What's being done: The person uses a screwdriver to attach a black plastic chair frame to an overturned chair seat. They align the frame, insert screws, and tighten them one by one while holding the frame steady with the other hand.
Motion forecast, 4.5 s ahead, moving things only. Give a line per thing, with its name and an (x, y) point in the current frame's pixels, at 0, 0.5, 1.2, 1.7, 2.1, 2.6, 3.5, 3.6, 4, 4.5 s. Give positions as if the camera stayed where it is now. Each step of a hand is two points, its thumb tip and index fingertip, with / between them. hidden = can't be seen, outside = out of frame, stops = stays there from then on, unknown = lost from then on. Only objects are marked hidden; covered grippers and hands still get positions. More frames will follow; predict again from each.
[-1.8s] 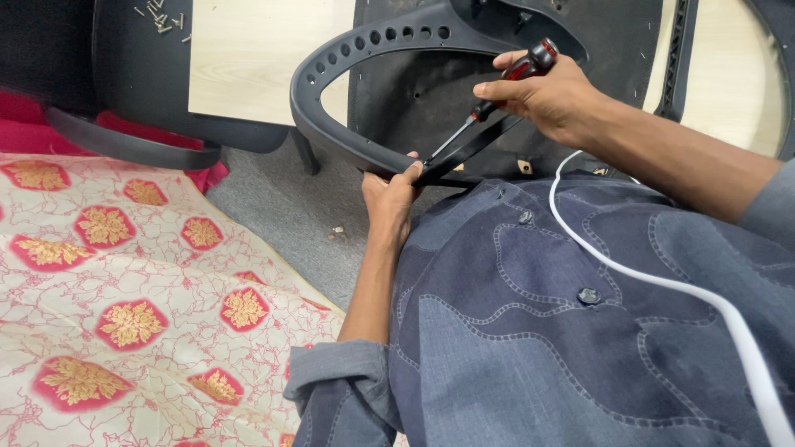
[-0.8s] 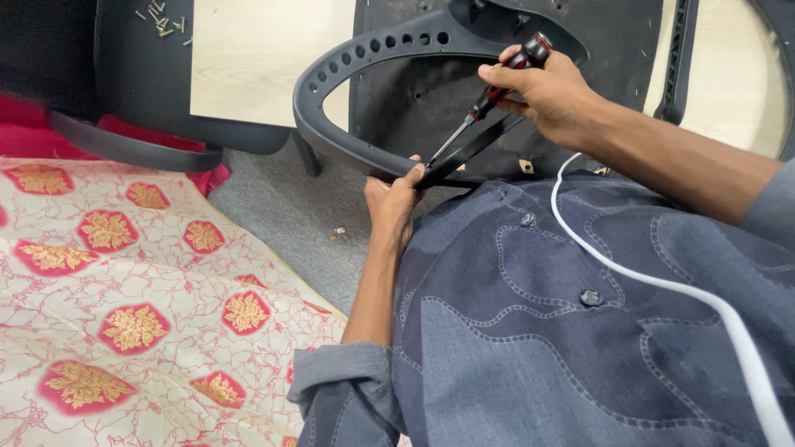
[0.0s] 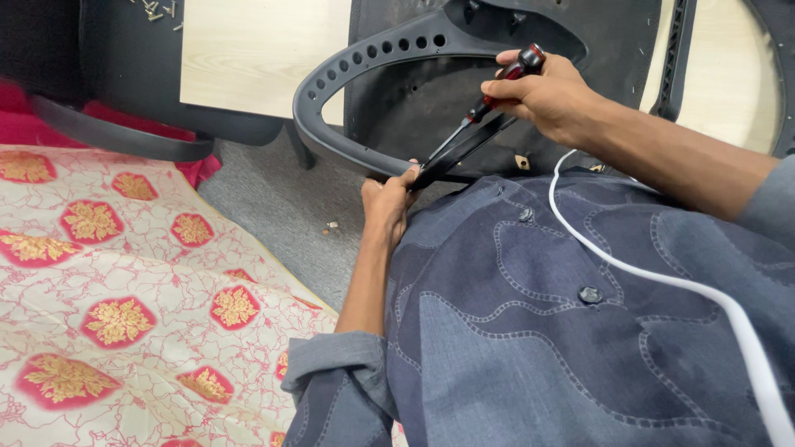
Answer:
red and black screwdriver: (487, 103) (470, 116) (478, 135) (519, 99) (555, 97) (568, 98) (590, 95) (589, 96) (583, 98) (570, 98)
black plastic armrest frame: (370, 52) (369, 59) (360, 72) (383, 56) (415, 50) stops
left hand: (415, 167)/(406, 162) (418, 174)/(418, 182) (429, 173)/(418, 173) (441, 170)/(439, 184) (472, 141)/(453, 114) (490, 129)/(493, 123) (477, 118)/(474, 125) (480, 113)/(477, 118) (467, 122)/(462, 113) (422, 165)/(423, 194)
right hand: (490, 89)/(499, 65) (473, 110)/(475, 89) (483, 145)/(481, 123) (529, 108)/(535, 82) (574, 99)/(582, 75) (592, 92)/(597, 72) (611, 94)/(614, 75) (610, 94)/(613, 75) (605, 95)/(610, 74) (622, 66)/(612, 88)

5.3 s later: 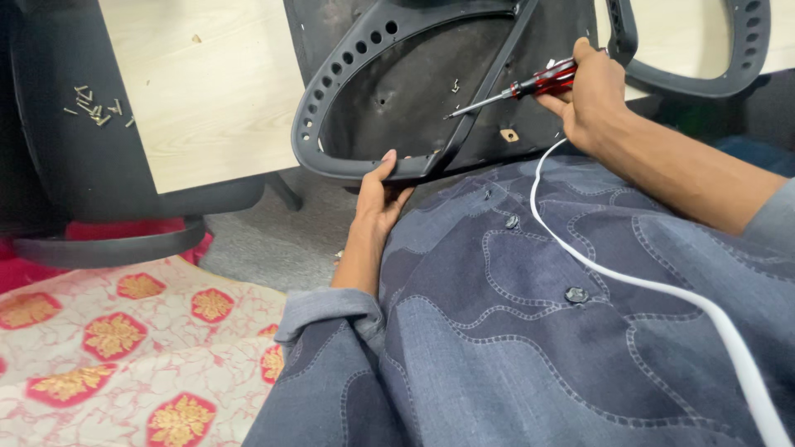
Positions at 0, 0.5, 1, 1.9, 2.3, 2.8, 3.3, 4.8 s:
red and black screwdriver: (522, 88) (494, 102) (445, 96) (461, 68) (458, 66) (517, 72) (603, 72) (686, 56)
black plastic armrest frame: (348, 57) (328, 46) (255, 63) (177, 42) (170, 23) (181, 48) stops
black plastic armrest frame: (752, 19) (752, 19) (752, 19) (752, 19) (752, 19) (752, 19) (752, 19) outside
left hand: (391, 154)/(396, 151) (383, 150)/(376, 125) (336, 164)/(316, 137) (254, 129)/(273, 133) (265, 115)/(276, 114) (387, 64)/(390, 60) (489, 65)/(490, 65) (558, 46)/(535, 57)
right hand: (583, 42)/(567, 57) (555, 52)/(548, 68) (483, 26)/(475, 38) (503, 12)/(495, 25) (491, 16)/(486, 26) (506, 20)/(510, 32) (579, 80)/(591, 107) (669, 73)/(682, 80)

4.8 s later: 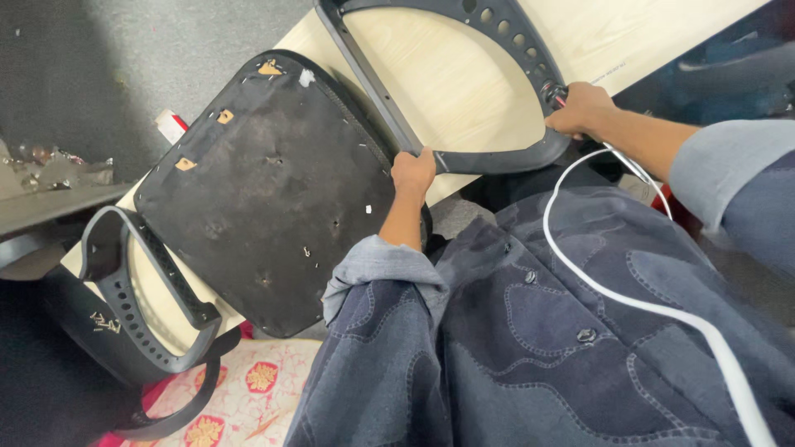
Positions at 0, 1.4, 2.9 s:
red and black screwdriver: (562, 102) (429, 148) (412, 225)
black plastic armrest frame: (503, 30) (340, 109) (340, 127)
left hand: (427, 147)/(414, 156) (329, 262)/(332, 263) (404, 246)/(406, 235)
right hand: (551, 123)/(568, 125) (427, 169)/(420, 151) (395, 242)/(395, 220)

